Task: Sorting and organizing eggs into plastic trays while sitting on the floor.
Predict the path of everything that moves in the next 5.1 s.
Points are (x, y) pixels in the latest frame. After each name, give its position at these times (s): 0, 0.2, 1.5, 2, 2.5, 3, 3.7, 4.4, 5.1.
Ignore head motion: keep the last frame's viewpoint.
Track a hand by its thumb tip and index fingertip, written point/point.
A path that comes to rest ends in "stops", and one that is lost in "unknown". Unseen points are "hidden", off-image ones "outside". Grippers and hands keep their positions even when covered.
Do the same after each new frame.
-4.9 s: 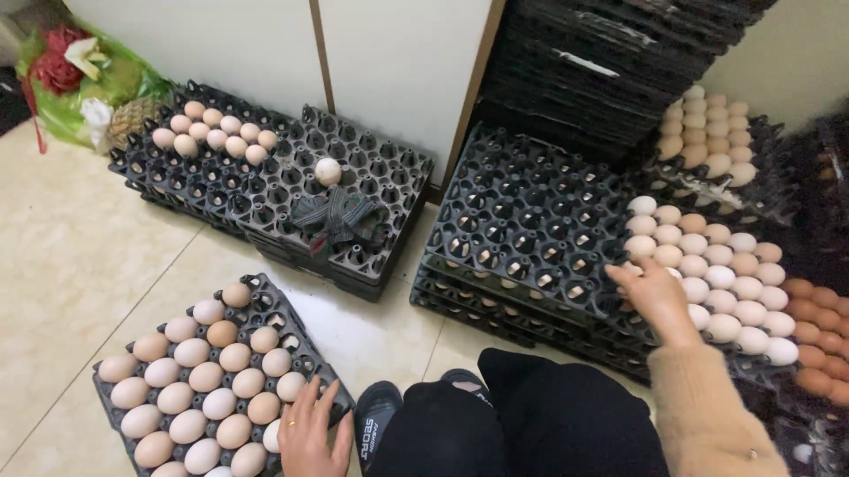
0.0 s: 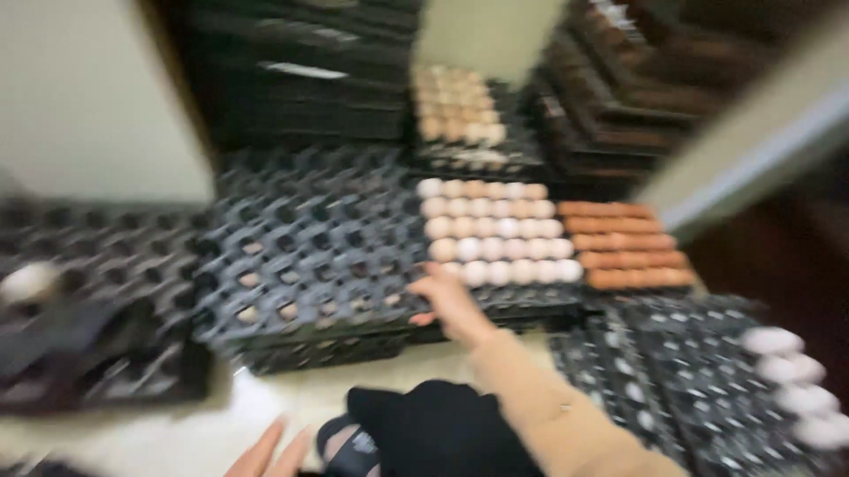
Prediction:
black plastic egg tray: (316, 241) (292, 228) outside outside outside outside outside outside outside
left hand: outside/(305, 440) outside/(254, 463) outside outside outside outside outside outside outside
right hand: (412, 285)/(410, 268) (410, 299)/(399, 278) outside outside outside outside outside outside outside

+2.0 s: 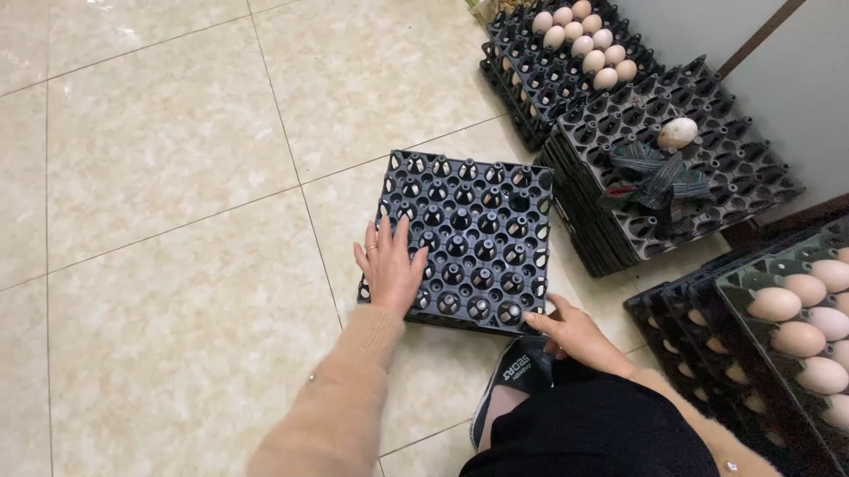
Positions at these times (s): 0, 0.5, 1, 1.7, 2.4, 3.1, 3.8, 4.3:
left hand: (424, 250)/(403, 219) (424, 252)/(409, 226) (422, 252)/(411, 222) (443, 220)/(426, 193) (445, 224)/(429, 199) (444, 225)/(429, 200) (471, 224)/(452, 186) (477, 220)/(456, 182)
right hand: (525, 317)/(548, 302) (535, 316)/(550, 287) (534, 320)/(549, 289) (524, 289)/(553, 244) (507, 283)/(525, 235) (506, 283)/(524, 234) (562, 273)/(568, 216) outside

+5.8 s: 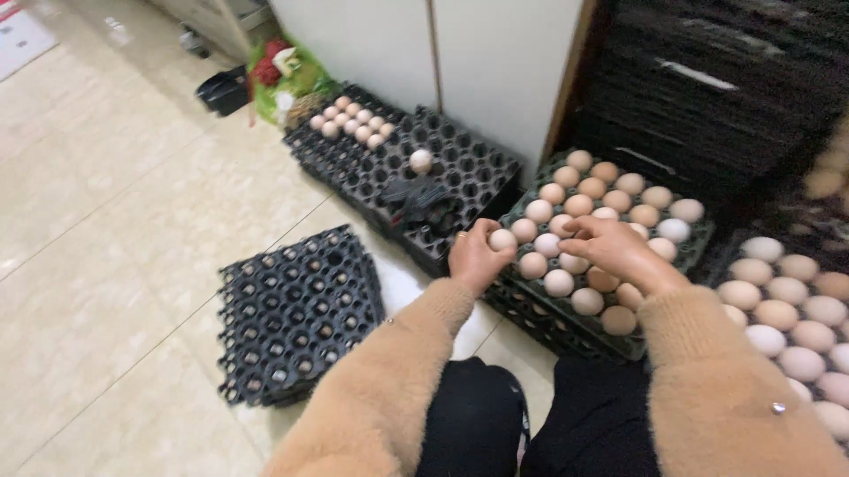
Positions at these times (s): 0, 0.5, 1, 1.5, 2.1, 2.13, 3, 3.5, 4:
pale peach egg: (501, 241) (447, 312) (272, 302) (202, 340) (208, 271) (206, 273) (230, 368) (236, 374) (236, 374)
left hand: (515, 252)/(497, 234) (448, 304)/(441, 297) (279, 308)/(265, 287) (208, 341)/(194, 331) (219, 276)/(201, 267) (218, 276)/(199, 268) (230, 375)/(220, 361) (291, 377)/(283, 358) (352, 368)/(350, 351)
right hand: (558, 249)/(562, 232) (506, 250)/(506, 236) (481, 271)/(479, 249) (457, 298)/(447, 265) (437, 315)/(425, 283) (438, 315)/(425, 284) (445, 325)/(427, 290) (464, 300)/(455, 269) (589, 220)/(591, 208)

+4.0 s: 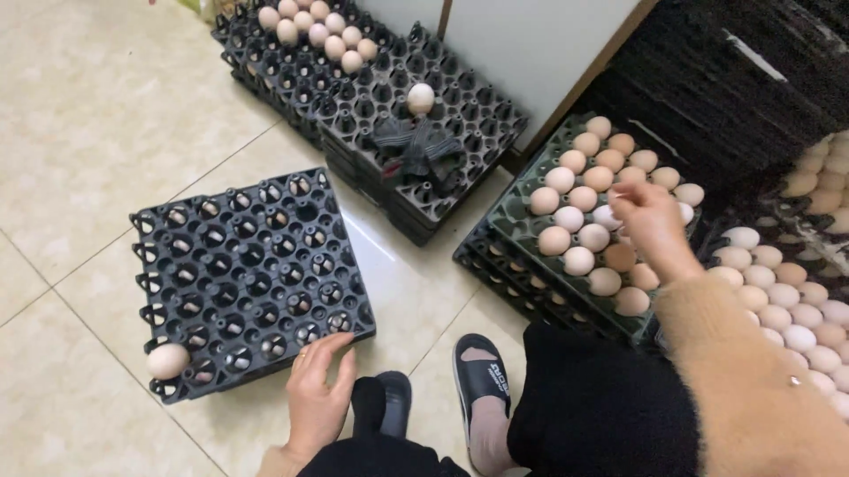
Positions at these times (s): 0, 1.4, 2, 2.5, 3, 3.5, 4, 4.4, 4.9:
light brown egg: (553, 240) (461, 277) (168, 304) (168, 329) stops
pale cream egg: (578, 261) (578, 261) (578, 261) (578, 261) (583, 265) (520, 252) (327, 274) (144, 298) (165, 291)
left hand: (352, 360)/(350, 340) (463, 305)/(463, 260) (193, 311)/(153, 289) (168, 328)/(153, 324) (288, 303)/(274, 282) (460, 305)/(465, 250) (329, 295)/(317, 261) (160, 304)/(129, 291) (193, 293)/(159, 273)
right hand: (617, 202)/(616, 189) (449, 301)/(448, 233) (569, 253)/(568, 229) (599, 258)/(606, 236) (580, 275)/(594, 257) (530, 271)/(527, 223) (448, 289)/(438, 224) (485, 276)/(471, 244) (616, 274)/(625, 249)

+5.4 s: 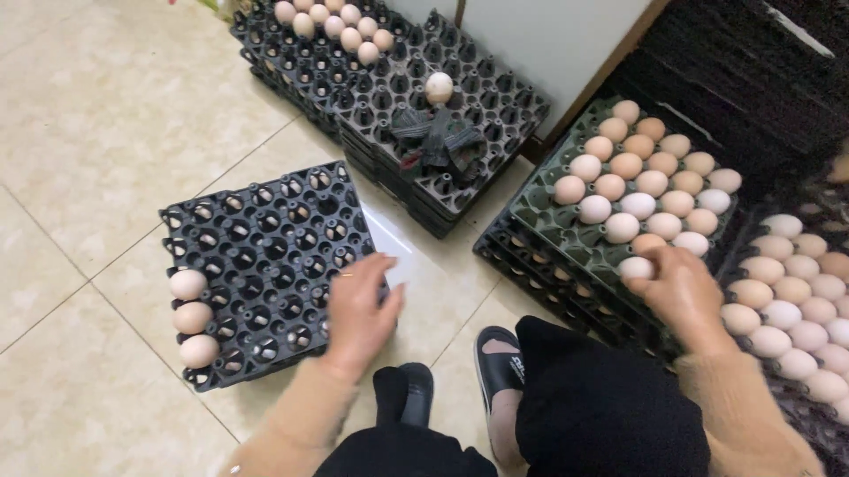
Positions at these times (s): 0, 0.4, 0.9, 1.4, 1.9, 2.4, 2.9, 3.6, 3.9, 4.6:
pale cream egg: (637, 270) (540, 258) (331, 234) (176, 246) (194, 256) stops
pale pinkish egg: (667, 295) (667, 295) (667, 295) (667, 295) (667, 295) (676, 286) (508, 276) (174, 209) (182, 222) (192, 228)
left hand: (398, 289)/(392, 261) (494, 300)/(494, 241) (335, 251)/(315, 220) (189, 253)/(166, 241) (291, 253)/(276, 232) (452, 288)/(452, 263) (504, 304)/(508, 265) (194, 211)/(164, 199) (189, 216)/(171, 212) (441, 287)/(439, 262)
right hand: (635, 281)/(649, 260) (545, 278)/(541, 219) (480, 268)/(465, 212) (503, 258)/(489, 226) (697, 274)/(716, 266) (671, 286)/(696, 277) (509, 286)/(492, 222) (491, 266)/(476, 233) (525, 253)/(513, 221) (686, 270)/(708, 269)

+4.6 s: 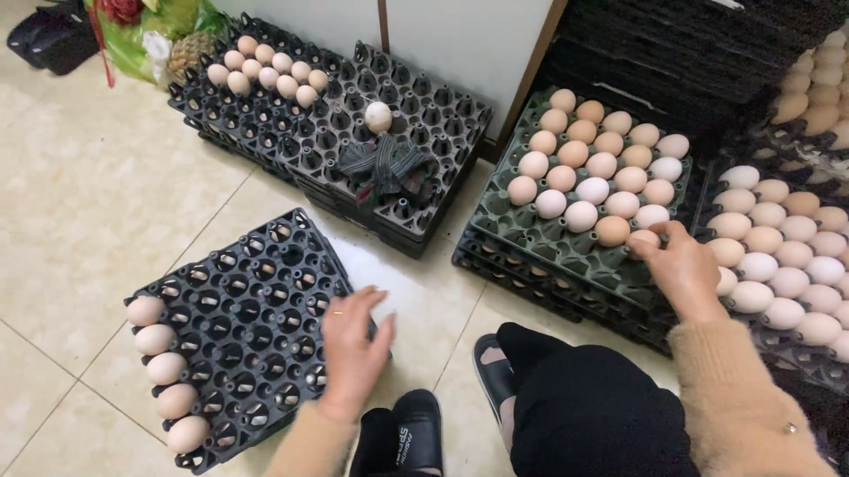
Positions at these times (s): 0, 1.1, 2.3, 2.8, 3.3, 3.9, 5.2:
light brown egg: (643, 242) (223, 392) (216, 419) stops
brown egg: (612, 231) hidden (602, 226) (581, 204) (386, 331) (172, 408) (184, 394)
left hand: (389, 319)/(381, 296) (247, 394)/(212, 379) (334, 360)/(315, 338) (369, 336)/(355, 311) (415, 343)/(395, 299) (207, 398)/(171, 392) (332, 355)/(318, 333)
right hand: (635, 242)/(658, 235) (412, 314)/(384, 267) (594, 226)/(617, 214) (579, 212)/(589, 173) (404, 343)/(378, 268) (435, 301)/(415, 268) (583, 221)/(600, 204)

